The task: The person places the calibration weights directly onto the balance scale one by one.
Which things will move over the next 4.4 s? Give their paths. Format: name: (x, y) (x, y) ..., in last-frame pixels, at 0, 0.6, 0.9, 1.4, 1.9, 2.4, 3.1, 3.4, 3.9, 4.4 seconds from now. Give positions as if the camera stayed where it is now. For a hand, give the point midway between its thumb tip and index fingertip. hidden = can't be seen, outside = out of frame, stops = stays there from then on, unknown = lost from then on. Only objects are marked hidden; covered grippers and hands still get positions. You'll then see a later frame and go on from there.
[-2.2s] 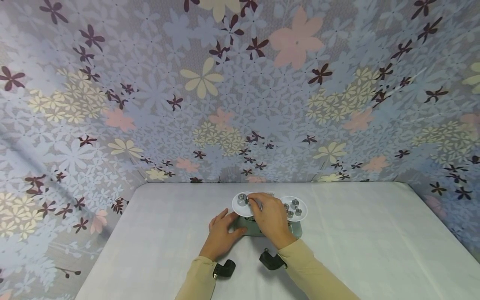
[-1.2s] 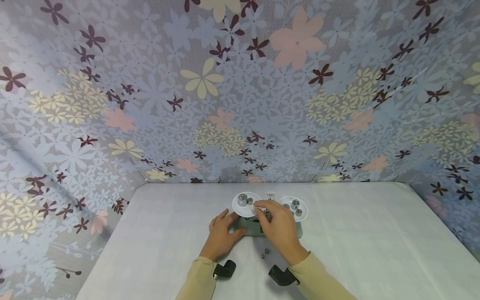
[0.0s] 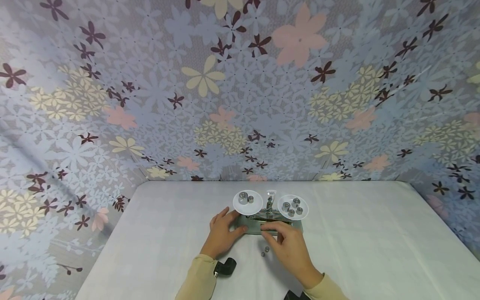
right hand: (267, 229) (270, 238) (272, 239) (270, 243) (270, 245) (269, 247) (270, 248) (270, 247) (269, 245) (271, 241)

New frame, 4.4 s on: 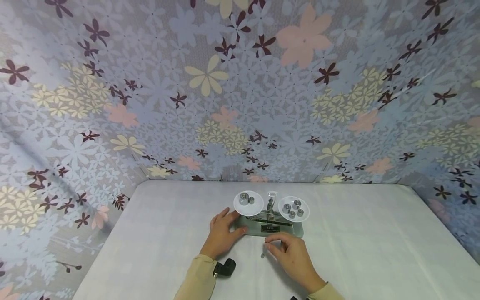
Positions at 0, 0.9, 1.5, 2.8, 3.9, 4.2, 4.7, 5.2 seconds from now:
small steel calibration weight: (266, 242) (258, 231) (249, 223) (240, 207) stops
right hand: (271, 242) (263, 231) (255, 222) (246, 207) (247, 205) (247, 205) (249, 206) (256, 216)

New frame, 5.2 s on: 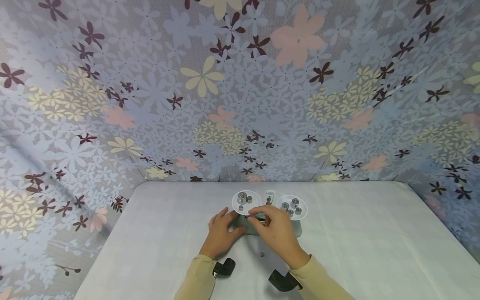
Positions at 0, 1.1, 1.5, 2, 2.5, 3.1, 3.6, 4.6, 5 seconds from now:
tiny steel calibration weight: (262, 254) (262, 254) (262, 254) (262, 254) (261, 254) (261, 254) (260, 252) (260, 244) (257, 237)
right hand: (255, 215) (266, 237) (266, 244) (265, 251) (265, 253) (265, 251) (265, 250) (265, 242) (262, 236)

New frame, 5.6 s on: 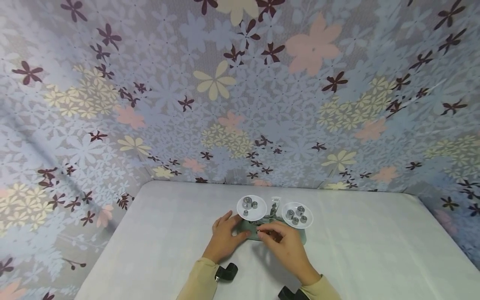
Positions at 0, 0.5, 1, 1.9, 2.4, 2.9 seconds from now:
tiny steel calibration weight: (258, 231) (256, 224) (255, 218) (255, 210) stops
right hand: (263, 230) (261, 224) (260, 219) (260, 210) stops

